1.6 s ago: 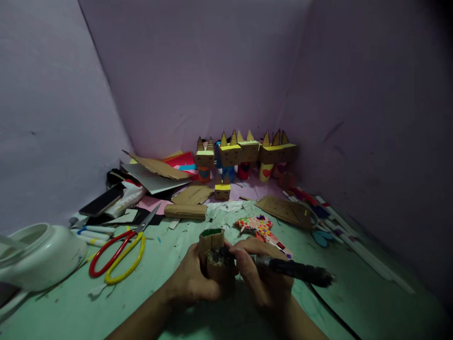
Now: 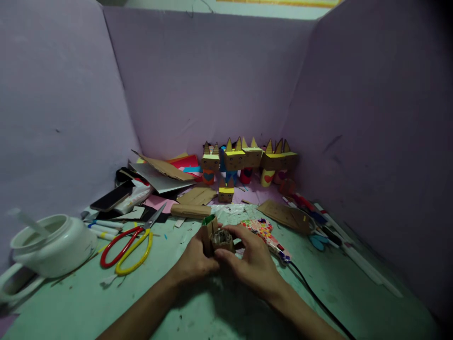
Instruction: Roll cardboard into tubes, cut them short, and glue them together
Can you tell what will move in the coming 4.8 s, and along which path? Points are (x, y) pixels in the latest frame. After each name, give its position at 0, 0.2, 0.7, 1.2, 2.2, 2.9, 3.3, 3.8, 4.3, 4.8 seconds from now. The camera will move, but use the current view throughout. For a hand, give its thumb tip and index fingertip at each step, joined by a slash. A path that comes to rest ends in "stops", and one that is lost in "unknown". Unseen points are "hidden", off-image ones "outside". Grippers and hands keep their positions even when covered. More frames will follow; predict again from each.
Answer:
green-lined cardboard tube: (209, 234) (207, 232) (213, 233) (211, 235) (220, 252) (220, 258) (218, 242) (204, 229) (216, 248) (227, 250)
short brown cardboard tube: (223, 244) (238, 226) (246, 203) (234, 246) (236, 257) (241, 260) (242, 254) (252, 199) (253, 205) (253, 205)
left hand: (229, 264)/(224, 231) (221, 245)/(219, 226) (219, 240)/(218, 228) (222, 243)/(218, 226) (233, 280)/(226, 274) (226, 275)/(226, 273) (231, 267)/(229, 250) (217, 240)/(211, 232) (224, 279)/(234, 258) (218, 250)/(214, 240)
right hand: (220, 252)/(219, 230) (236, 227)/(231, 212) (244, 206)/(242, 195) (235, 244)/(232, 224) (237, 271)/(232, 240) (236, 269)/(231, 250) (236, 267)/(239, 236) (249, 204)/(249, 190) (218, 263)/(207, 245) (221, 262)/(217, 243)

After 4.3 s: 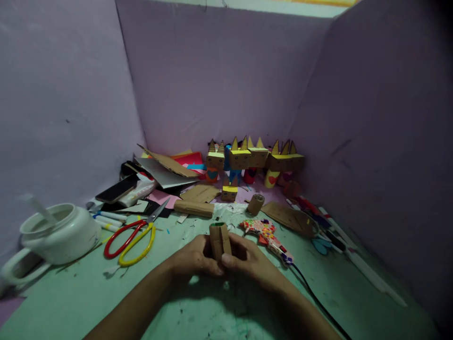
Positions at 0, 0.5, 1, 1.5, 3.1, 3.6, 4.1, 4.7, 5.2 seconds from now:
green-lined cardboard tube: (220, 244) (230, 247) (222, 254) (220, 249) (239, 240) (241, 248) (241, 244) (228, 245) (225, 245)
left hand: (227, 275)/(237, 255) (221, 246)/(218, 236) (229, 265)/(228, 275) (231, 256)/(228, 267) unknown
right hand: (223, 259)/(210, 241) (224, 258)/(220, 240) (225, 269)/(219, 250) (228, 258)/(223, 247) (227, 256)/(227, 240) (248, 227)/(226, 237) (243, 223)/(227, 234) (226, 251)/(223, 233) (225, 258)/(222, 226)

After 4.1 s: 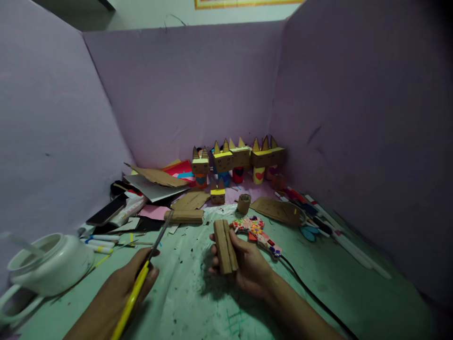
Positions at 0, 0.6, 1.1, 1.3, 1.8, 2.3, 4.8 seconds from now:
green-lined cardboard tube: (225, 246) (214, 249) (211, 249) (212, 242) (212, 247) (214, 246) (219, 249)
right hand: (225, 226)/(212, 238) (211, 255)/(210, 238) (211, 262)/(208, 231) (215, 262)/(212, 229) (213, 262)/(205, 247) (214, 263)/(205, 251) (220, 244)/(213, 248)

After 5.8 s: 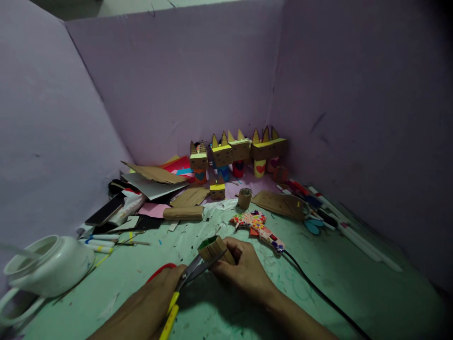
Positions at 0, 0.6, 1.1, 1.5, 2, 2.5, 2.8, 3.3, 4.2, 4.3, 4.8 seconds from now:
green-lined cardboard tube: (215, 251) (212, 254) (211, 258) (208, 264) (208, 261) (209, 259) (206, 251) (200, 243) (211, 269) (212, 272) (205, 260)
red and yellow scissors: (177, 289) (173, 294) (172, 302) (173, 301) (174, 301) (184, 286) (183, 277) (160, 266) (128, 250) stops
left hand: (188, 315)/(194, 278) (164, 311)/(184, 292) (164, 319)/(183, 300) (166, 312)/(182, 300) (167, 315)/(179, 307) (172, 303)/(188, 286) (173, 296)/(185, 284) unknown
right hand: (209, 266)/(214, 261) (210, 272)/(211, 272) (206, 272)/(212, 284) (205, 282)/(210, 293) (203, 274)/(211, 287) (201, 275)/(208, 283) (197, 262)/(205, 271) (188, 249)/(196, 252) (193, 290)/(197, 272) (198, 284)/(198, 277) (205, 265)/(198, 257)

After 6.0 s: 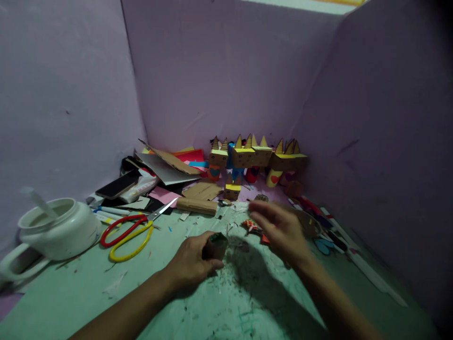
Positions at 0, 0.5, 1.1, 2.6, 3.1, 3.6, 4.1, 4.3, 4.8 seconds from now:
green-lined cardboard tube: (217, 246) (214, 240) (221, 252) (229, 242) (229, 240) (226, 252) (223, 249) stops
short brown cardboard tube: (261, 201) (257, 208) (241, 250) (246, 243) (243, 244) (243, 251) stops
left hand: (220, 265)/(219, 253) (218, 257)/(215, 247) (224, 267)/(223, 261) (237, 252)/(230, 246) (237, 250)/(231, 241) (227, 265)/(228, 262) (233, 262)/(227, 246) stops
right hand: (251, 216)/(249, 205) (252, 212)/(256, 199) (236, 265)/(234, 240) (245, 239)/(235, 238) (241, 240)/(236, 232) (235, 265)/(245, 251) (235, 265)/(250, 252) (232, 266)/(249, 253) (232, 269)/(249, 254)

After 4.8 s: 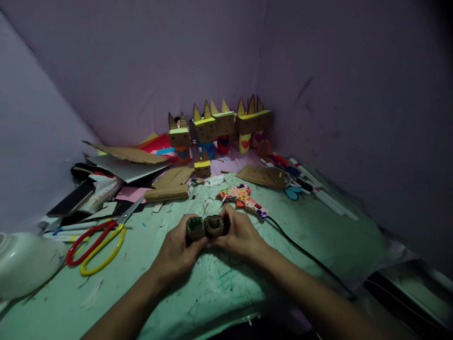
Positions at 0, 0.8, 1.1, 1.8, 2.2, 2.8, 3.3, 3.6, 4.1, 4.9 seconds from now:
green-lined cardboard tube: (195, 229) (193, 221) (193, 220) (185, 221) (181, 221) (176, 214) (187, 223) (189, 225) (193, 225) (191, 233)
left hand: (204, 237)/(202, 225) (201, 227)/(196, 215) (202, 232)/(200, 220) (190, 215)/(180, 207) (183, 215)/(175, 205) (174, 210)/(175, 202) (189, 220)/(189, 211) (191, 221)/(192, 214) (199, 238)/(199, 220) (197, 236)/(195, 248)
right hand: (206, 243)/(221, 225) (214, 224)/(211, 213) (212, 232)/(209, 219) (215, 222)/(207, 214) (214, 223)/(207, 209) (206, 235)/(208, 216) (210, 225)/(212, 208) (209, 228)/(209, 211) (211, 236)/(209, 214) (213, 234)/(210, 225)

